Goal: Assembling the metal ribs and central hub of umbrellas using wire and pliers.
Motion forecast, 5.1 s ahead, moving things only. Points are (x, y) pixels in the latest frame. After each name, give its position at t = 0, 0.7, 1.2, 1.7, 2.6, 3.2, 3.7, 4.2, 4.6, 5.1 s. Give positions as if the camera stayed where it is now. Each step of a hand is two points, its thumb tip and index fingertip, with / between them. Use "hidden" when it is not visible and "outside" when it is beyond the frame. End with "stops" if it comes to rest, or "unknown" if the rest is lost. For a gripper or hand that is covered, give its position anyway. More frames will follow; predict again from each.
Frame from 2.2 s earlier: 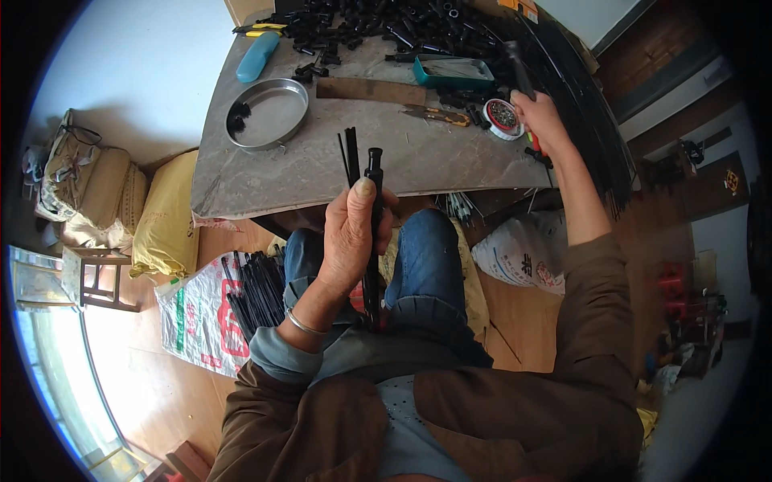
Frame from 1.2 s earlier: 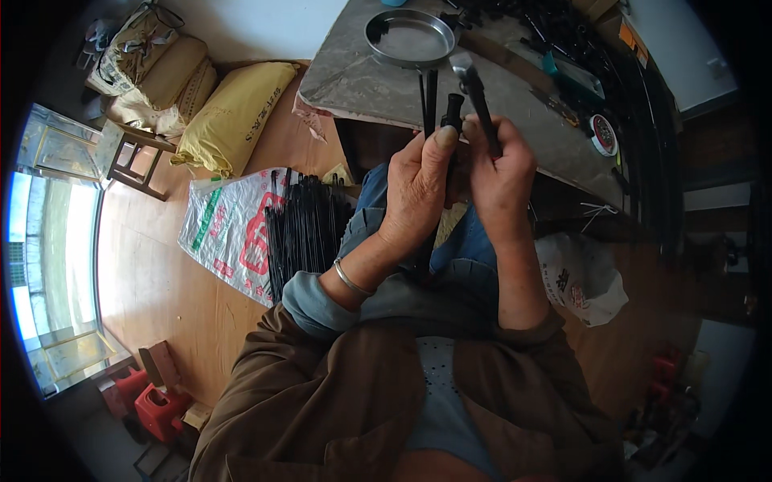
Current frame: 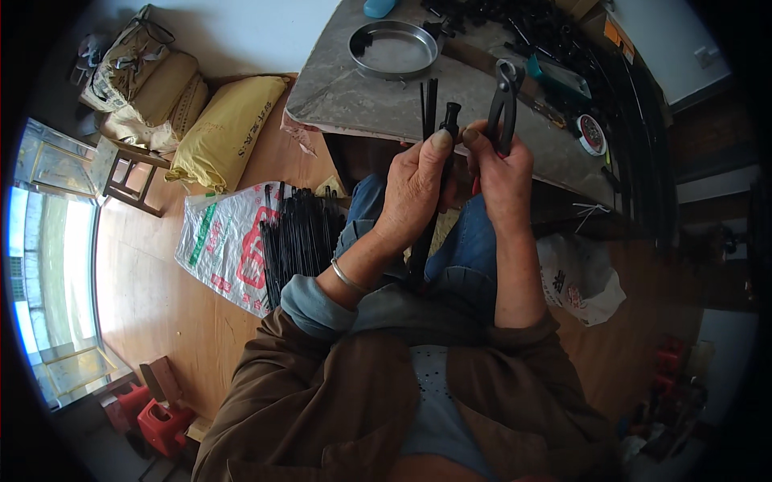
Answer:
black umbrella rib assembly: (435, 190) (439, 183) (458, 184) (452, 187) (427, 192) (425, 195) (419, 196) (420, 197) (421, 196) (424, 202)
red-handled pliers: (498, 127) (605, 124) (591, 119) (594, 116) (548, 148) (487, 146) (487, 149) (474, 161) stops
left hand: (439, 128)/(466, 139) (442, 118)/(464, 152) (471, 132)/(478, 158) (461, 128)/(469, 156) (428, 131)/(447, 148) (428, 143)/(452, 155) (414, 132)/(451, 141) (416, 133)/(450, 143) (418, 133)/(452, 143) (424, 134)/(466, 151)
right hand: (468, 128)/(468, 128) (598, 128)/(604, 128) (588, 125)/(594, 124) (591, 122)/(595, 122) (533, 135)/(523, 141) (456, 141)/(451, 146) (463, 142)/(455, 153) (452, 155)/(439, 167) (451, 157)/(438, 166) (451, 162)/(445, 161)

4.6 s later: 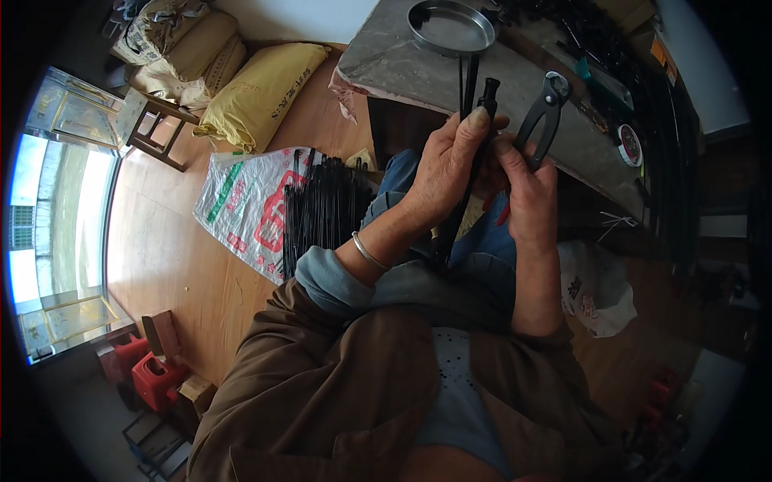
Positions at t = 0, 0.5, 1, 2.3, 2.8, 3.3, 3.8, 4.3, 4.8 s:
black umbrella rib assembly: (469, 172) (473, 178) (481, 178) (501, 185) (508, 190) (454, 165) (400, 90) (563, 210) (491, 209)
red-handled pliers: (531, 142) (533, 142) (537, 229) (567, 244) (573, 249) (556, 133) (565, 126) stops
left hand: (478, 109)/(504, 127) (485, 110)/(518, 136) (488, 107)/(512, 155) (519, 124)/(529, 174) (529, 127)/(536, 179) (480, 92)/(473, 110) outside/(318, 12) (567, 226)/(564, 193) (532, 173)/(534, 165)
right hand: (505, 139)/(489, 147) (505, 143)/(497, 142) (524, 233)/(515, 229) (538, 225)/(540, 233) (545, 230)/(540, 231) (529, 123)/(548, 118) (473, 230)/(466, 198) (557, 202)/(554, 201) (506, 183)/(508, 177)

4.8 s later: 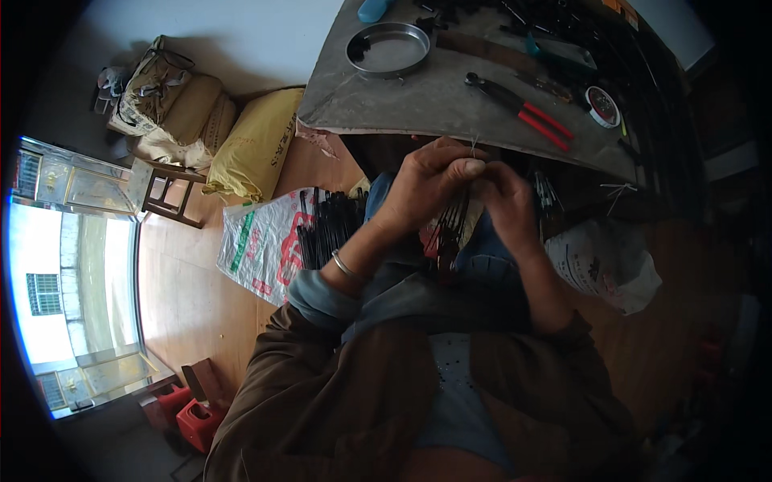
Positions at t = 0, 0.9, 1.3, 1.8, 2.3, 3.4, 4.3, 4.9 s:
black umbrella rib assembly: (456, 211) (460, 207) (458, 208) (457, 197) (460, 195) stops
left hand: (480, 166)/(485, 158) (475, 132)/(477, 153) (464, 113)/(482, 147) (374, 52)/(368, 42) (373, 55)/(373, 48) (458, 120)/(477, 125) (447, 119)/(465, 123) (468, 137)/(475, 115)
right hand: (468, 183)/(471, 175) (474, 173)/(482, 174) (471, 169)/(470, 164) (472, 171)/(467, 169) (473, 168)/(470, 169) (465, 164)/(458, 164) (455, 165)/(453, 170) (468, 164)/(464, 168)

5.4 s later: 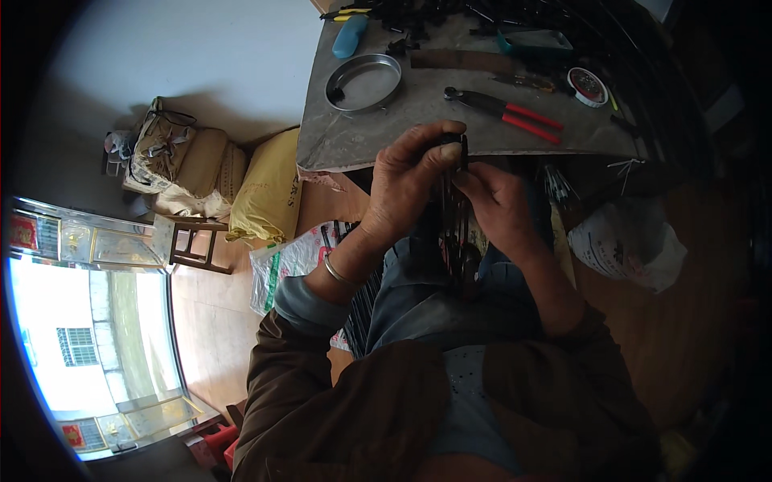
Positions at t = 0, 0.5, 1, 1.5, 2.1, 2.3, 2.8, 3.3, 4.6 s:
black umbrella rib assembly: (455, 207) (458, 230) (450, 219) (438, 227) (438, 234) (436, 234) (420, 230) (431, 226) (423, 226)
red-handled pliers: (504, 112) (504, 112) (504, 112) (504, 112) (504, 112) (504, 112) (504, 112) (504, 112) (502, 166)
small black plastic hub cap: (452, 141) (462, 183) (448, 147) (426, 161) (432, 177) (429, 177) (409, 172) hidden hidden
left hand: (456, 153)/(459, 133) (455, 188)/(478, 170) (454, 151)/(445, 138) (444, 166)/(432, 155) (452, 195)/(457, 193) (447, 195)/(458, 194) (369, 147)/(421, 192) (384, 141)/(435, 184) (381, 139)/(442, 162)
right hand: (456, 179)/(456, 182) (461, 215)/(455, 211) (447, 181)/(451, 190) (450, 186)/(455, 193) (445, 203)/(453, 218) (444, 203)/(448, 216) (461, 172)/(459, 154) (439, 172)/(457, 176) (518, 176)/(519, 150)

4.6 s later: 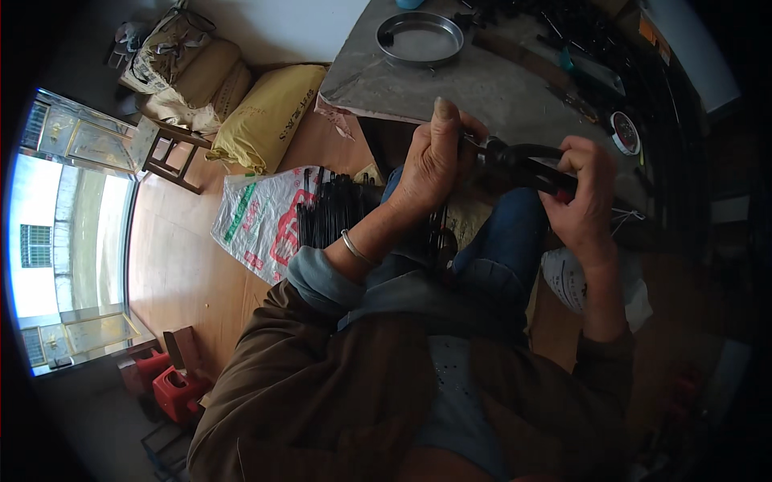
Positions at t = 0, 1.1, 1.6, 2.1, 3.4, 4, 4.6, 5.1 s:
black umbrella rib assembly: (446, 199) (437, 199) (447, 205) (454, 211) (443, 192) (454, 189) (444, 193) (422, 196)
red-handled pliers: (543, 171) (514, 222) (519, 213) (508, 245) (630, 121) (636, 116) (566, 123) (466, 118)
left hand: (439, 96)/(484, 143) (441, 116)/(472, 169) (470, 129)/(489, 178) (472, 136)/(495, 200) (440, 124)/(475, 175) (451, 126)/(483, 177) (456, 150)/(484, 130) (426, 152)/(441, 123)
right hand: (546, 186)/(564, 163) (507, 260)/(506, 244) (527, 242)/(524, 225) (515, 245)/(494, 264) (626, 128)/(629, 128) (631, 118)/(632, 122) (554, 115)/(546, 130) (443, 120)/(449, 130)

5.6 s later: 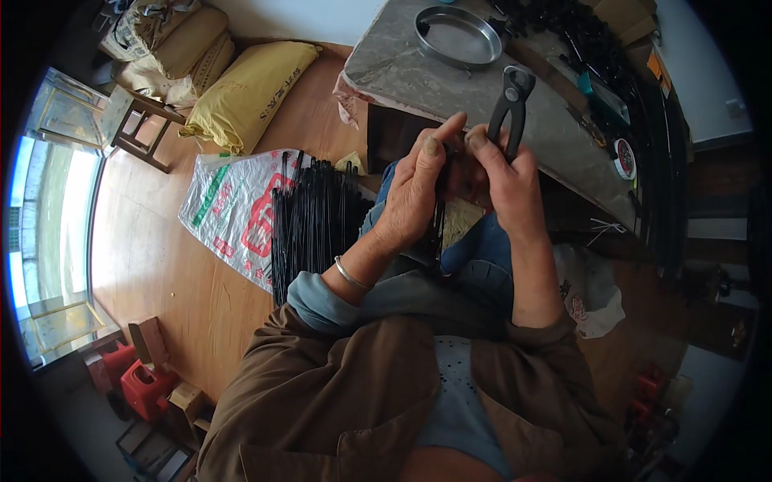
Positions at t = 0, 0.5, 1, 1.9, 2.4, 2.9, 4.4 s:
black umbrella rib assembly: (440, 205) (439, 202) (439, 202) (429, 205) (438, 201) (450, 204) (318, 195)
red-handled pliers: (504, 139) (499, 144) (499, 143) (477, 171) (512, 226) (517, 226) (571, 133)
left hand: (432, 137)/(464, 125) (431, 134)/(464, 122) (434, 136)/(466, 126) (417, 123)/(454, 141) (438, 114)/(475, 166) (461, 119)/(482, 170) (305, 155)/(309, 140)
right hand: (480, 133)/(474, 143) (467, 146)/(459, 156) (470, 144)/(463, 159) (449, 182)/(444, 170) (498, 234)/(481, 221) (503, 228)/(498, 224) (560, 125)/(569, 112)

